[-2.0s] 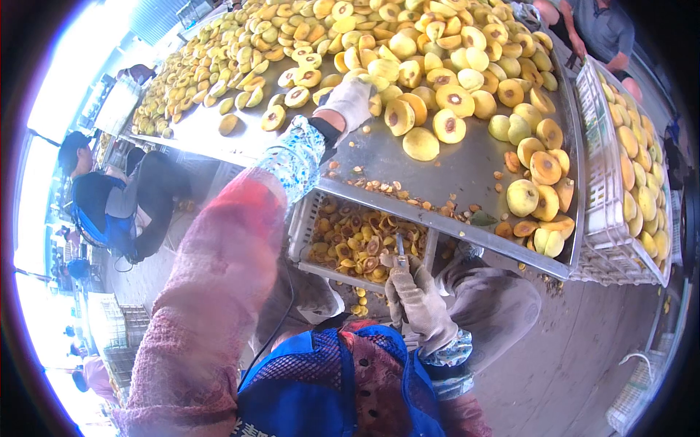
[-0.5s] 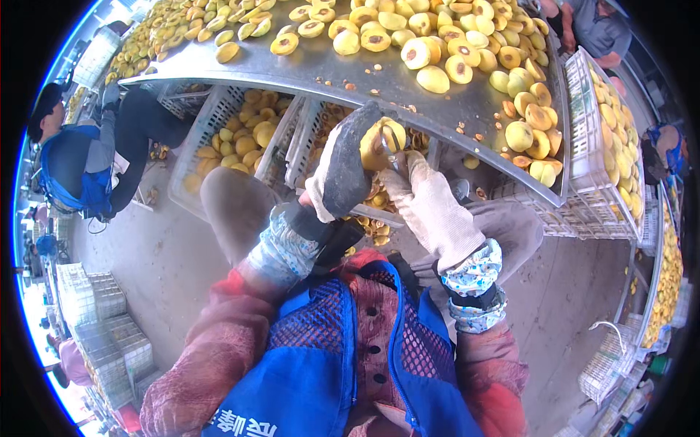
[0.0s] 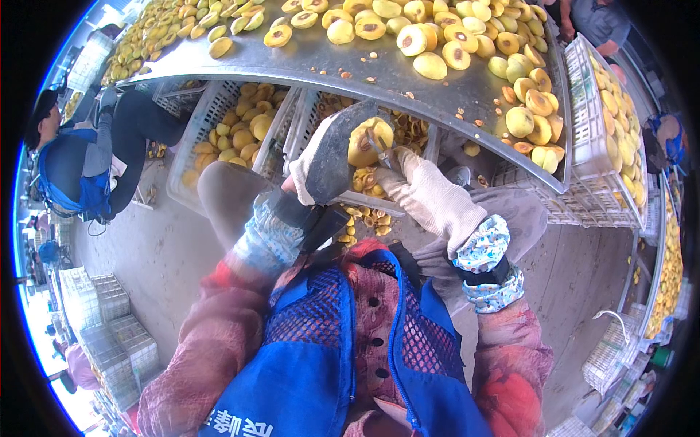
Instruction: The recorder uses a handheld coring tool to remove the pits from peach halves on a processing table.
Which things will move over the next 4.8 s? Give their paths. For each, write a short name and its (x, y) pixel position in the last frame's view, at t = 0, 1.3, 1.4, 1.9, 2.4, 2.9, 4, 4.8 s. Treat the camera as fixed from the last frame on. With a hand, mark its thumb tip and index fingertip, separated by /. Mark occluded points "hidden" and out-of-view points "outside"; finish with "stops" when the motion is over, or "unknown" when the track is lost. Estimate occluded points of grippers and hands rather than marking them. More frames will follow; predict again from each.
metal coring tool: (382, 152) (380, 153) (379, 153) (368, 164) (392, 147) (418, 133) (370, 139) (371, 144)
yellow peach half: (370, 141) (363, 129) (361, 128) (243, 117) hidden hidden hidden hidden
yellow peach half: (411, 40) (411, 40) (411, 40) (411, 40) (406, 47) (358, 77) (361, 122) (373, 125)
left hand: (368, 164)/(369, 113) (349, 115)/(374, 113) (345, 112)/(373, 111) (280, 65)/(278, 53) (403, 49)/(408, 38) (355, 84)/(358, 66) (363, 143)/(359, 99) (360, 141)/(376, 103)
right hand: (379, 175)/(388, 164) (394, 159)/(375, 177) (394, 157)/(374, 175) (368, 182)/(368, 182) (389, 167)/(386, 169) (408, 150)/(407, 152) (364, 160)/(372, 147) (359, 160)/(372, 174)

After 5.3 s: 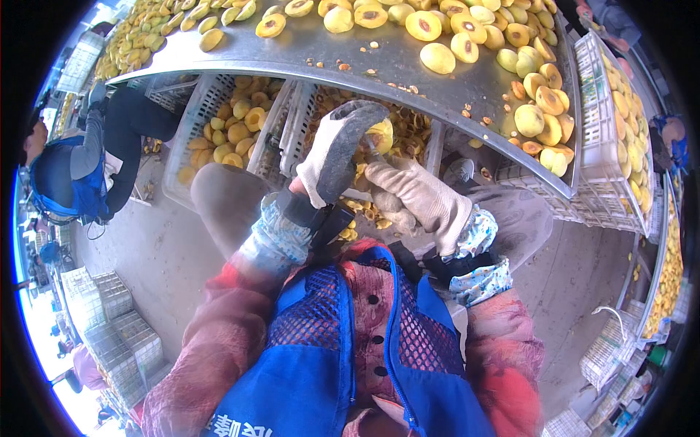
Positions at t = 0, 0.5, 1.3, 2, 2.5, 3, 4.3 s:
metal coring tool: (373, 154) (374, 158) (387, 168) (389, 167) (403, 133) (392, 151) (388, 143)
yellow peach half: (377, 135) (378, 135) (374, 148) (368, 159) (326, 147) (197, 133) hidden
yellow peach half: (437, 58) (437, 58) (437, 58) (437, 58) (437, 58) (437, 58) (364, 127)
left hand: (377, 159)/(384, 116) (380, 163)/(373, 110) (386, 167)/(390, 126) (369, 171)/(376, 132) (336, 159)/(323, 120) (211, 79)/(214, 68) (379, 148)/(364, 96)
right hand: (372, 170)/(368, 185) (377, 168)/(370, 181) (395, 186)/(384, 191) (395, 192)/(405, 176) (410, 155)/(420, 130) (405, 176)/(412, 164) (386, 168)/(402, 155)

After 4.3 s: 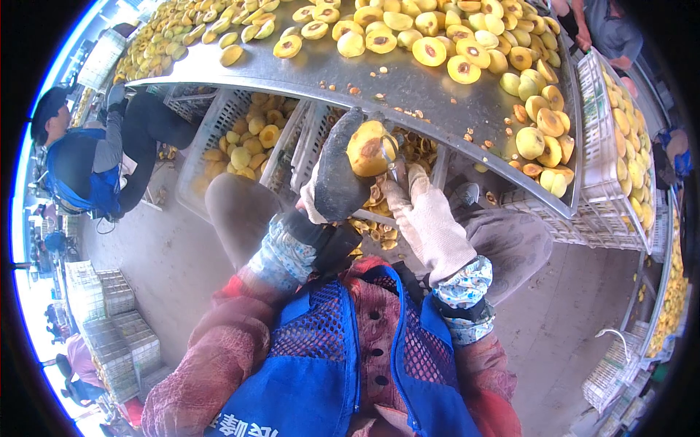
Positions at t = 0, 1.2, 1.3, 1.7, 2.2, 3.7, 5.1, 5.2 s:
metal coring tool: (393, 164) (374, 182) (376, 178) (379, 162) (434, 190) (389, 173) (386, 167) (394, 172)
yellow peach half: (371, 149) (374, 164) (378, 149) (322, 121) hidden hidden hidden hidden
yellow peach half: (429, 51) (429, 51) (429, 51) (429, 51) (444, 48) (377, 155) hidden hidden
left hand: (384, 169)/(371, 119) (376, 185)/(384, 134) (380, 179)/(375, 123) (314, 105)/(317, 95) (442, 55)/(433, 41) (381, 162)/(374, 129) (241, 117)/(248, 107) (258, 82)/(262, 79)
right hand: (390, 187)/(405, 177) (381, 201)/(370, 215) (391, 188)/(367, 204) (376, 184)/(380, 194) (420, 203)/(412, 206) (383, 197)/(393, 190) (381, 190)/(379, 195) (389, 190)/(386, 197)

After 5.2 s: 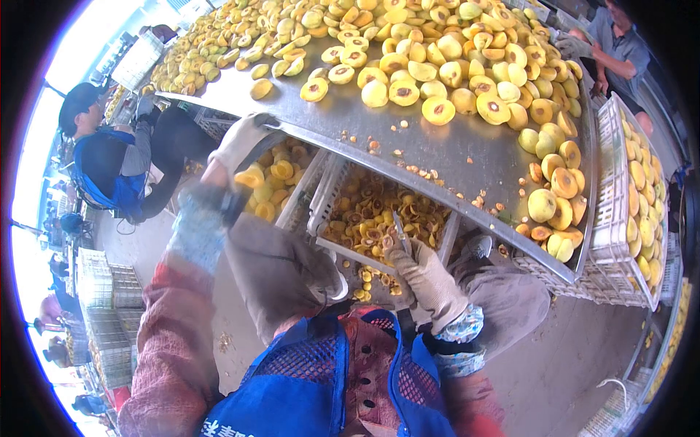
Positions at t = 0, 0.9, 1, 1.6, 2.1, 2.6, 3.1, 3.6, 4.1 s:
metal coring tool: (400, 232) (404, 211) (394, 212) (372, 228) (381, 239) (418, 219) (407, 220) (415, 214) (398, 210)
yellow peach half: (374, 93) (347, 162) (345, 185) (360, 212) (379, 212) hidden hidden hidden hidden
yellow peach half: (314, 90) (314, 90) (314, 90) (314, 90) (314, 90) (314, 90) (313, 94) (351, 133) (374, 193)
left hand: (279, 128)/(283, 125) (361, 163)/(369, 143) (335, 173)/(351, 153) (365, 221)/(367, 191) (383, 229)/(382, 181) (254, 143)/(263, 141) (316, 95)/(304, 92) (348, 149)/(356, 133) (372, 199)/(377, 169)
right hand: (393, 249)/(391, 254) (390, 235)/(395, 223) (383, 238)/(387, 230) (369, 257)/(388, 242) (393, 256)/(373, 250) (410, 238)/(402, 245) (397, 237)/(392, 243) (402, 235)/(410, 223) (390, 234)/(406, 223)

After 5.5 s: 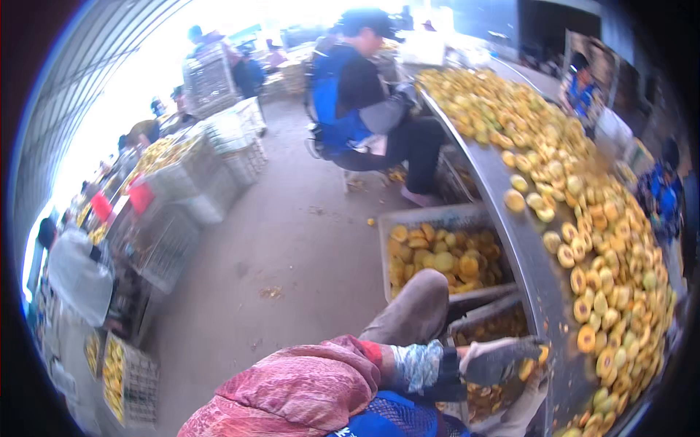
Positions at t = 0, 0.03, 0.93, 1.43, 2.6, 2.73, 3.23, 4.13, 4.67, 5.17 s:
metal coring tool: hidden hidden hidden (505, 361) (491, 375) (492, 372) (507, 376) (495, 378) (489, 378) (484, 377)
yellow peach half: (533, 362) (532, 357) (515, 339) (501, 325) (502, 358) (505, 358) (521, 357) (459, 246) hidden hidden
bunch of peach halves: hidden hidden hidden hidden hidden hidden (580, 264) (580, 264) (580, 264) (580, 293)
left hand: (526, 363)/(543, 350) (531, 357)/(546, 348) (515, 326)/(526, 322) (478, 322)/(508, 308) (493, 370)/(525, 350) (500, 368)/(528, 354) (512, 372)/(541, 336) (479, 216)/(478, 217) (518, 179)/(519, 173) (585, 255)/(599, 257)
right hand: (542, 367)/(538, 358) (547, 365)/(540, 355) (501, 350)/(506, 347) (493, 372)/(502, 366) (481, 383)/(493, 378) (484, 381)/(490, 379) (514, 382)/(490, 384) (486, 382)/(484, 387) (479, 381)/(482, 378) (475, 385)/(477, 381)

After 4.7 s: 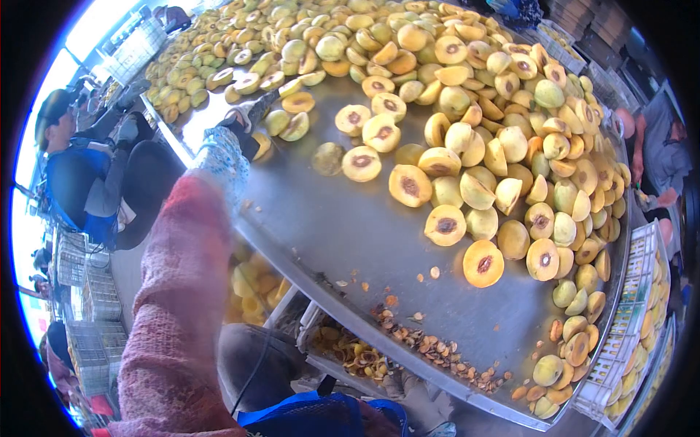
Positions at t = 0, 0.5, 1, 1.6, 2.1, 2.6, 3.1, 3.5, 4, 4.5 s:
metal coring tool: (399, 359) (392, 363) (386, 366) (389, 366) (391, 366) (412, 370) (456, 392) (454, 402) (451, 416) (445, 424)
yellow peach half: hidden hidden (384, 230) (363, 237) (377, 240) (415, 226) (426, 336) (448, 349) (415, 365) (399, 342)
bunch of peach halves: (410, 169) (446, 186) (463, 251) (445, 273) (454, 258) (463, 307) stops
left hand: (264, 114)/(264, 103) (417, 135)/(444, 120) (433, 191)/(469, 170) (402, 110)/(409, 104) (472, 224)/(487, 215) (410, 292)/(440, 249) (404, 404)/(427, 389) (402, 434)/(429, 418) outside/(403, 427) (397, 435)/(391, 395)
right hand: (384, 380)/(392, 361) (384, 385)/(389, 368) (379, 383)/(385, 372) (381, 376)/(388, 362) (387, 382)/(394, 369) (403, 393)/(407, 382) (436, 402)/(424, 394) (457, 407)/(434, 410) (434, 433)/(430, 413) outside/(426, 427)

